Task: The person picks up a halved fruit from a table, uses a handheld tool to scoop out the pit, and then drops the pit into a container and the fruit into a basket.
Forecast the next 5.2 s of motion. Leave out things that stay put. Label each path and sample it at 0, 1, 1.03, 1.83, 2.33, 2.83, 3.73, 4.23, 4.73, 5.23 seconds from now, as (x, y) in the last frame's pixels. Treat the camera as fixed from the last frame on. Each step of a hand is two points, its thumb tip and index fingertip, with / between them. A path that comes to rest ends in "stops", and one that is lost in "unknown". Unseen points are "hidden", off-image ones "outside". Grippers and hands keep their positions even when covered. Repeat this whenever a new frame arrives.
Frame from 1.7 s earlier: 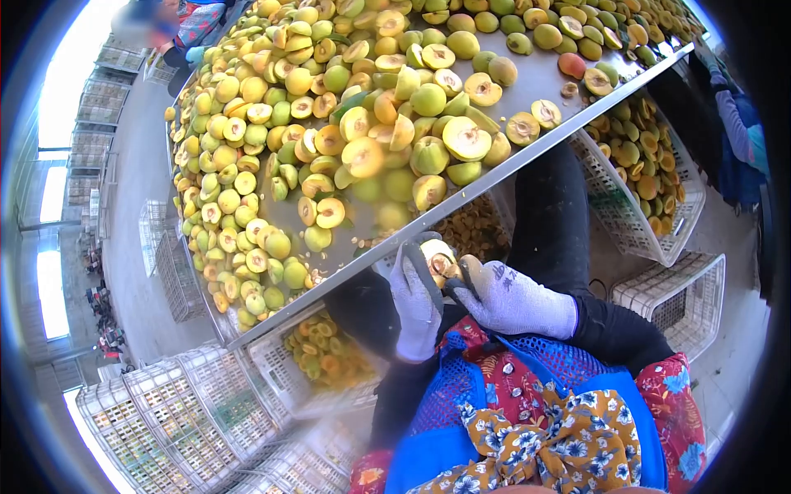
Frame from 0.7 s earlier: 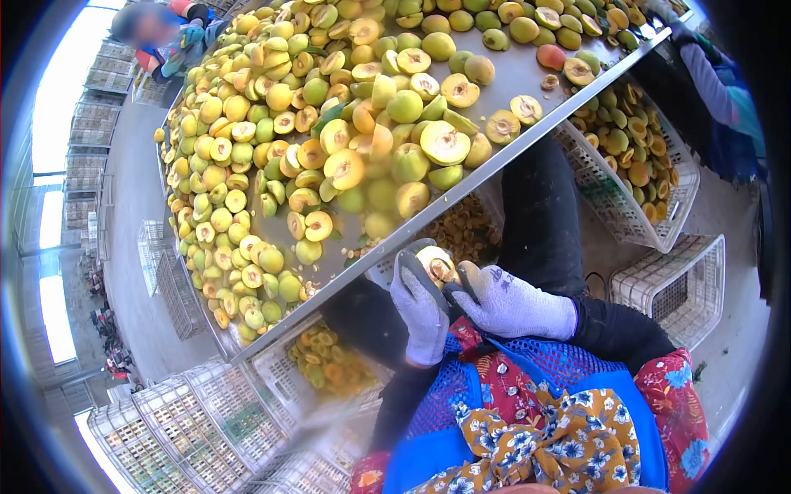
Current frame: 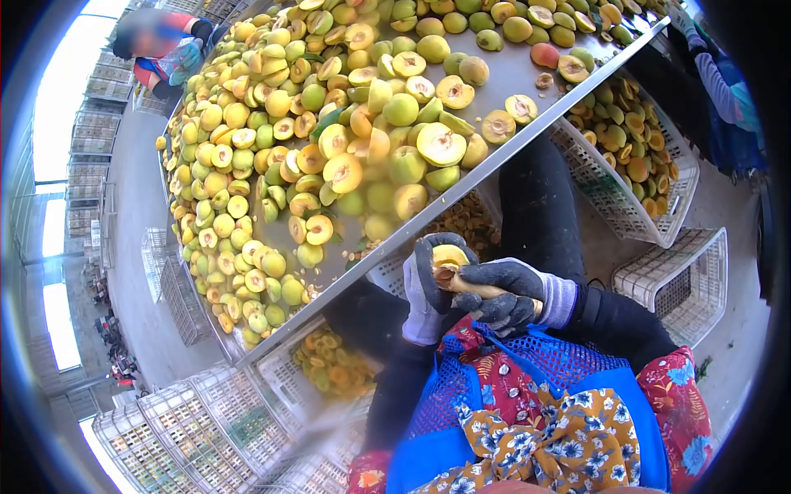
wooden-handled pitting tool: (472, 288) (462, 274) (461, 273) (424, 278) (442, 298) (460, 274) (459, 226) (465, 238) (455, 269) (454, 276)
small yellow peach half: (319, 230) (317, 222) (321, 222) (394, 265) (410, 275) hidden hidden hidden hidden hidden
large orange-yellow peach half: (342, 173) (342, 173) (342, 173) (342, 173) (342, 173) (342, 173) (422, 237) (412, 246) (429, 265) (423, 269)
left hand: (458, 258)/(459, 244) (333, 220)/(309, 224) (336, 221)/(312, 223) (369, 258)/(386, 249) (379, 260)/(423, 251) (299, 273)/(279, 280) (420, 242)/(405, 223) (401, 246)/(396, 231) (406, 259)/(414, 246) (414, 264)/(410, 250)
right hand: (465, 273)/(472, 305) (446, 264)/(458, 286) (444, 266)/(456, 285) (416, 305)/(427, 292) (440, 275)/(448, 310) (457, 256)/(456, 285) (441, 247)/(454, 238) (454, 263)/(467, 247) (451, 286)/(469, 274) (448, 285)/(460, 293)

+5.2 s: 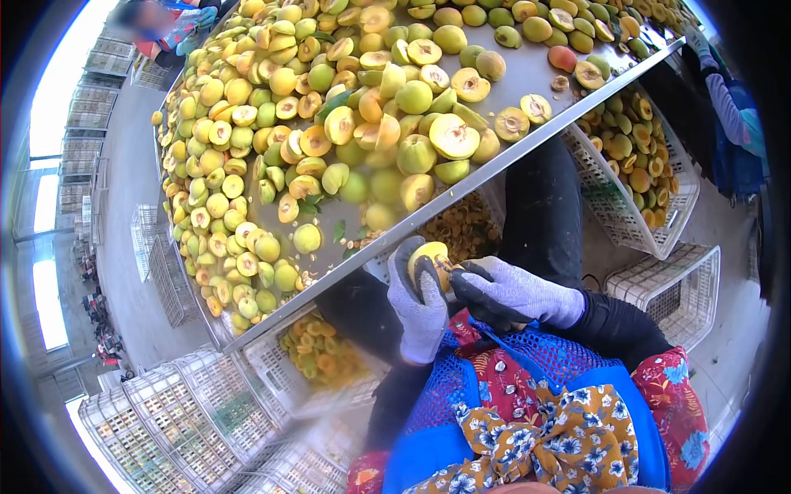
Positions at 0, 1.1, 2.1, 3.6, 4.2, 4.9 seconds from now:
wooden-handled pitting tool: (462, 273) (490, 278) (494, 281) (449, 249) (448, 263) (466, 274)
large orange-yellow peach half: (430, 264) (466, 263) (474, 259) hidden hidden hidden
yellow-green peach half: (335, 178) (335, 178) (335, 178) (365, 219) (423, 253) (418, 253)
left hand: (422, 258)/(418, 243) (452, 247)/(458, 236) (462, 249)/(468, 239) (324, 216)/(354, 199) (394, 243)/(414, 236) (419, 255)/(405, 234)
right hand: (457, 283)/(466, 291) (480, 258)/(493, 288) (481, 263)/(485, 293) (455, 272)/(457, 255) (438, 287)/(448, 273) (468, 253)/(468, 291)

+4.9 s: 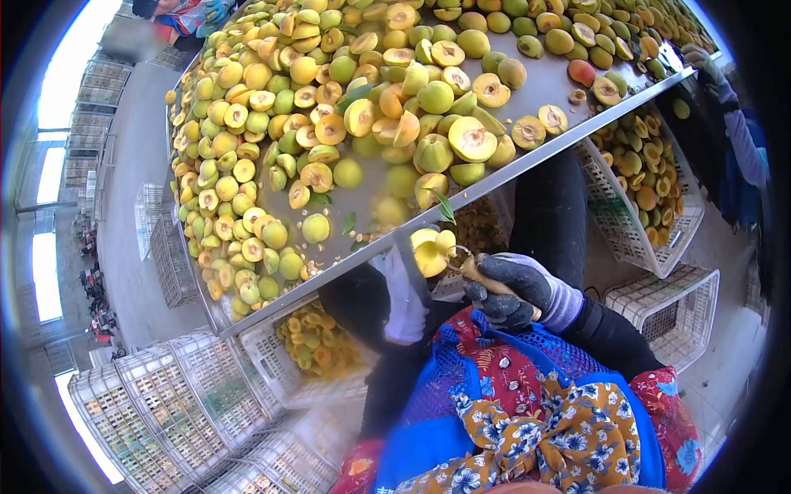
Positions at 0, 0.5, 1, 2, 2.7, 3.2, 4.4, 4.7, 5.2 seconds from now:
wooden-handled pitting tool: (477, 274) (471, 273) (439, 254) (459, 274) (468, 284) (461, 282) (459, 258) (458, 271) (468, 279)
golden peach half: (316, 177) (296, 194) (388, 228) (438, 261) (457, 255) (441, 265) hidden hidden hidden
green-skinned peach half: (347, 173) (347, 173) (347, 173) (347, 173) (347, 173) (347, 173) (436, 253) (439, 259) (436, 246)
left hand: (430, 252)/(418, 231) (299, 205)/(273, 198) (370, 217)/(378, 208) (415, 251)/(429, 245) (435, 242)/(455, 236) (414, 250)/(431, 245) (407, 228)/(433, 226) (411, 237)/(438, 239) (447, 247)/(429, 227)
right hand: (481, 254)/(478, 291) (466, 254)/(464, 286) (443, 275)/(451, 257) (453, 293)/(467, 279) (471, 268)/(474, 301) (464, 284)/(474, 304) (456, 283)/(471, 259) (454, 291)/(467, 278) (473, 259)/(470, 295)

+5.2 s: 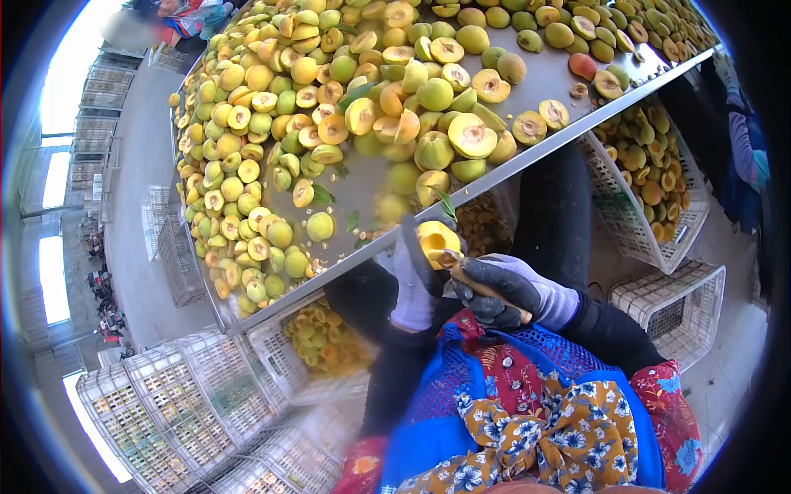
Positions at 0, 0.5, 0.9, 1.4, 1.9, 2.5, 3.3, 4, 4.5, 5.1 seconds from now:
wooden-handled pitting tool: (467, 275) (476, 272) (450, 264) (455, 277) (473, 293) (479, 287) (497, 268) (491, 258) (492, 261) (486, 238)
round yellow-green peach half: (320, 226) (320, 226) (386, 246) (438, 268) (457, 262) (464, 261) hidden hidden hidden hidden
yellow peach half: (433, 188) (433, 188) (433, 188) (433, 188) (433, 188) (433, 188) (433, 188) (425, 246) (445, 254) (455, 256)
left hand: (447, 244)/(429, 224) (313, 237)/(288, 235) (355, 233)/(392, 226) (409, 243)/(437, 247) (438, 240)/(461, 248) (459, 246)/(474, 243) (425, 193)/(402, 170) (423, 239)/(423, 224) (433, 248)/(443, 231) (458, 251)/(450, 236)
right hand: (472, 256)/(470, 292) (472, 255)/(459, 268) (457, 282)/(464, 268) (456, 301)/(466, 279) (469, 276)/(473, 304) (479, 266)/(479, 296) (488, 251)/(489, 273) (488, 256)/(479, 276) (490, 269)/(489, 278) (473, 257)/(478, 244)

